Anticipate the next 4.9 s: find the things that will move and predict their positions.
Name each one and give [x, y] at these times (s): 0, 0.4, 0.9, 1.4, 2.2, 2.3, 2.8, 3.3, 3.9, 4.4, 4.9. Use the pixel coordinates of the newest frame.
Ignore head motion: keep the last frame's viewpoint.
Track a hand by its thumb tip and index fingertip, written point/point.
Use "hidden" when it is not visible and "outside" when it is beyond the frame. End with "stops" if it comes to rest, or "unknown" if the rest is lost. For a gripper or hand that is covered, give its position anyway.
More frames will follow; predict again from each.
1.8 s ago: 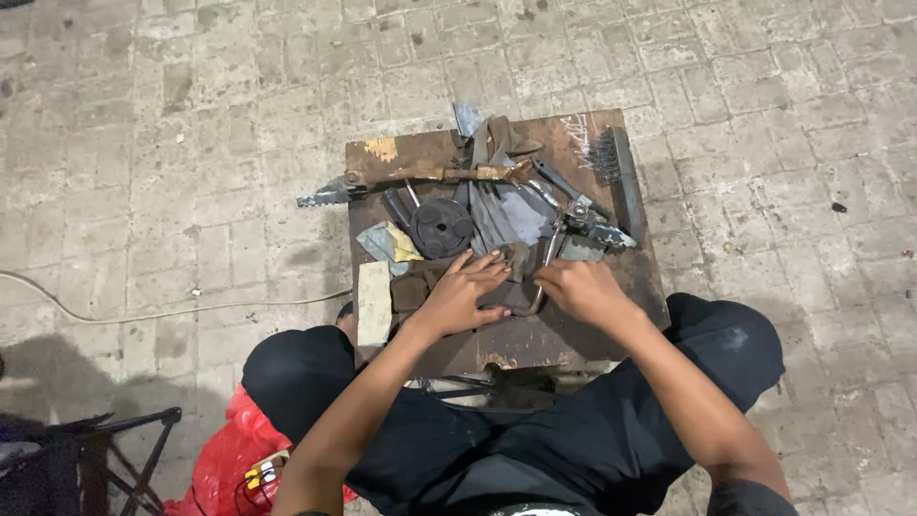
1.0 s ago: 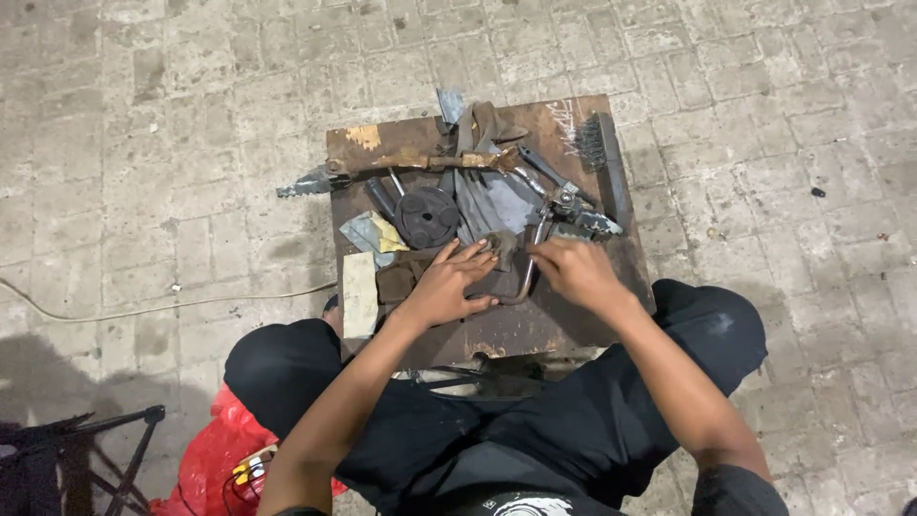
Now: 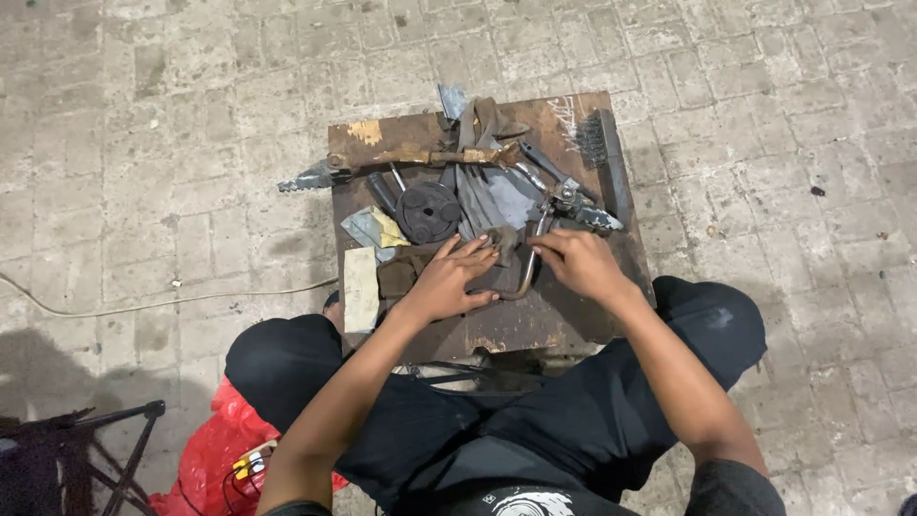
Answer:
small piece of sandpaper: [532, 242] [533, 248] [524, 274] [534, 242] [536, 257] [520, 288] [529, 260] [526, 269] [531, 261] [522, 284] [532, 259]
left hand: [493, 296]/[495, 257] [493, 297]/[495, 257] [493, 298]/[495, 258] [494, 297]/[495, 258] [494, 300]/[497, 260] [494, 300]/[497, 261] [495, 301]/[498, 263] [500, 309]/[513, 283] [502, 309]/[508, 283] [468, 270]/[469, 254] [455, 258]/[458, 259]
right hand: [540, 252]/[534, 249] [539, 255]/[538, 257] [530, 279]/[529, 279] [540, 250]/[539, 247] [540, 265]/[535, 265] [528, 288]/[521, 290] [539, 270]/[530, 271] [534, 277]/[524, 280] [542, 269]/[533, 268] [532, 288]/[523, 290] [537, 269]/[527, 266]

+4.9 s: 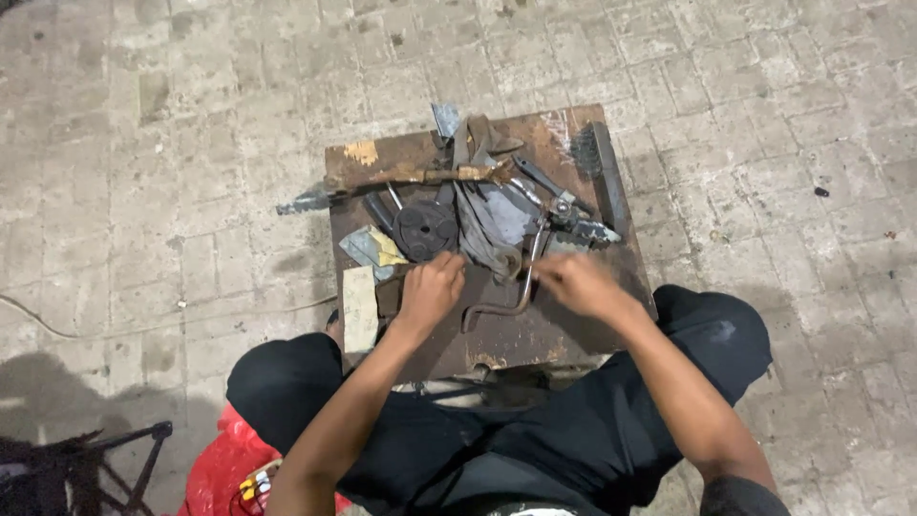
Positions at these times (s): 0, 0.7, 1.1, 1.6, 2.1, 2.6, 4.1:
small piece of sandpaper: [532, 267] [524, 284] [525, 278] [525, 267] [514, 300] [524, 278] [521, 291]
brown rag: [394, 292] [431, 264] [439, 262] stops
left hand: [455, 268]/[458, 269] [489, 281]/[491, 271] [502, 298]/[502, 290] [507, 306]/[510, 285] [510, 307]/[508, 287] [506, 310]/[505, 284] [506, 317]/[506, 291]
right hand: [537, 277]/[527, 274] [531, 288]/[520, 288] [536, 287]/[524, 285] [536, 280]/[525, 273] [529, 306]/[514, 303] [538, 287]/[523, 280] [533, 297]/[518, 293]

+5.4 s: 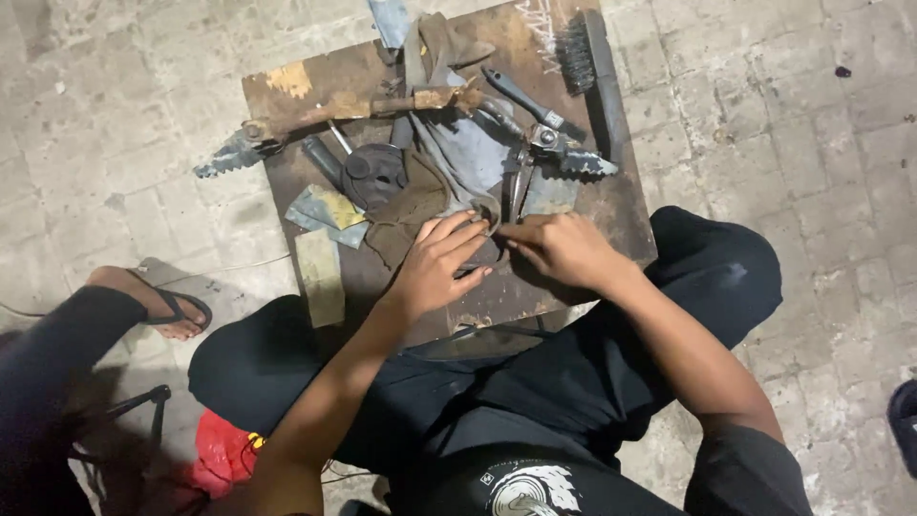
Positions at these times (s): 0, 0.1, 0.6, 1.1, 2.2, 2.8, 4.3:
left hand: [491, 268]/[486, 238] [493, 266]/[488, 237] [491, 266]/[487, 235] [489, 262]/[485, 229] [484, 258]/[481, 226] stops
right hand: [519, 249]/[504, 237] [511, 262]/[495, 255] [520, 239]/[503, 230] [511, 254]/[496, 252] [516, 238]/[496, 235] [508, 241]/[491, 238] [505, 247]/[487, 241]

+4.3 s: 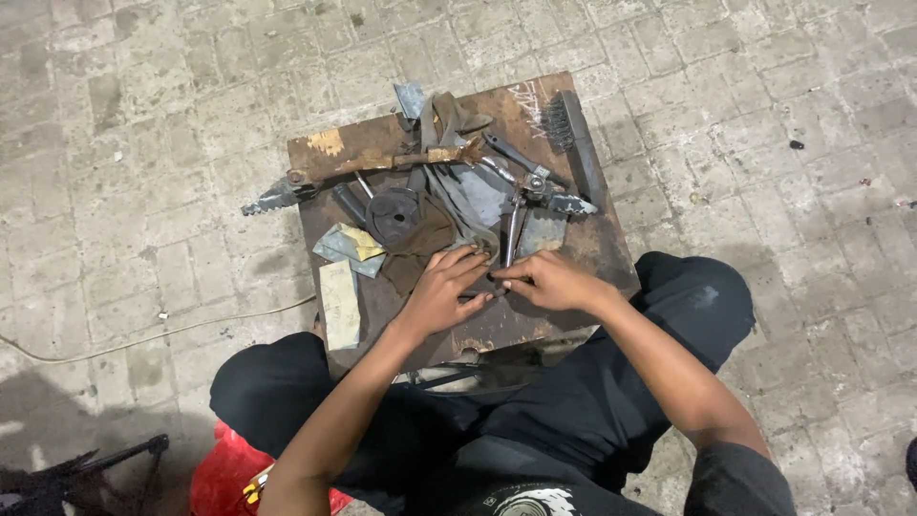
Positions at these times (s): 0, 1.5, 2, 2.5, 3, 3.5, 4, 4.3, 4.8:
small piece of sandpaper: [496, 275] [501, 270] [498, 276] [499, 274] [496, 276] [502, 266] [498, 275] [496, 283] [508, 259]
right hand: [509, 285]/[493, 281] [515, 278]/[501, 274] [513, 285]/[501, 283] [512, 281]/[498, 280] [512, 285]/[498, 281] [513, 276]/[499, 273] [515, 284]/[496, 280] [512, 288]/[497, 287] [522, 280]/[512, 259]

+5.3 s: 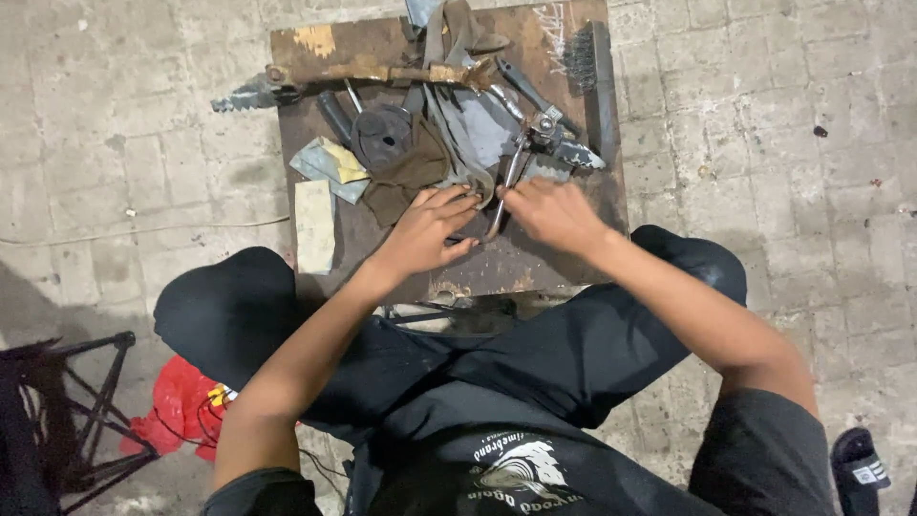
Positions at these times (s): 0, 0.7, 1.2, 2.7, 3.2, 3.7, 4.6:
small piece of sandpaper: [502, 192] [497, 221] [504, 226] [504, 204] [513, 188] [515, 181] [510, 190]
right hand: [510, 202]/[514, 198] [501, 229]/[513, 225] [512, 231]/[516, 230] [509, 209]/[517, 210] [521, 198]/[513, 186] [526, 192]/[526, 189] [516, 197]/[514, 191]

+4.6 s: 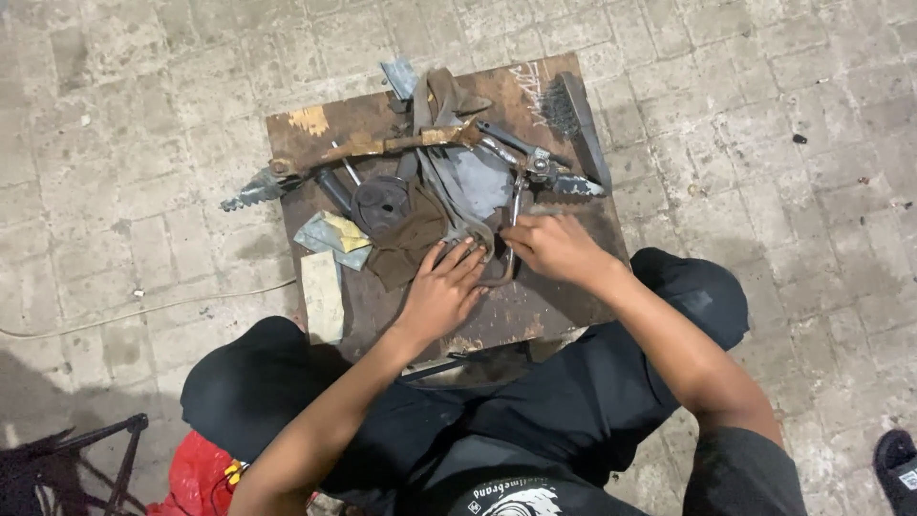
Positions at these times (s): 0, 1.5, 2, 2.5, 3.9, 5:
small piece of sandpaper: [504, 235] [512, 224] [512, 221] [503, 235] [508, 254] [523, 249]
left hand: [485, 288]/[483, 264] [484, 285]/[484, 261] [487, 280]/[487, 255] [493, 274]/[501, 238] [487, 277]/[486, 243] [486, 277]/[487, 245]
right hand: [511, 243]/[508, 236] [528, 234]/[516, 224] [524, 230]/[512, 216] [509, 237]/[503, 237] [525, 263]/[509, 252] [523, 250]/[523, 249]

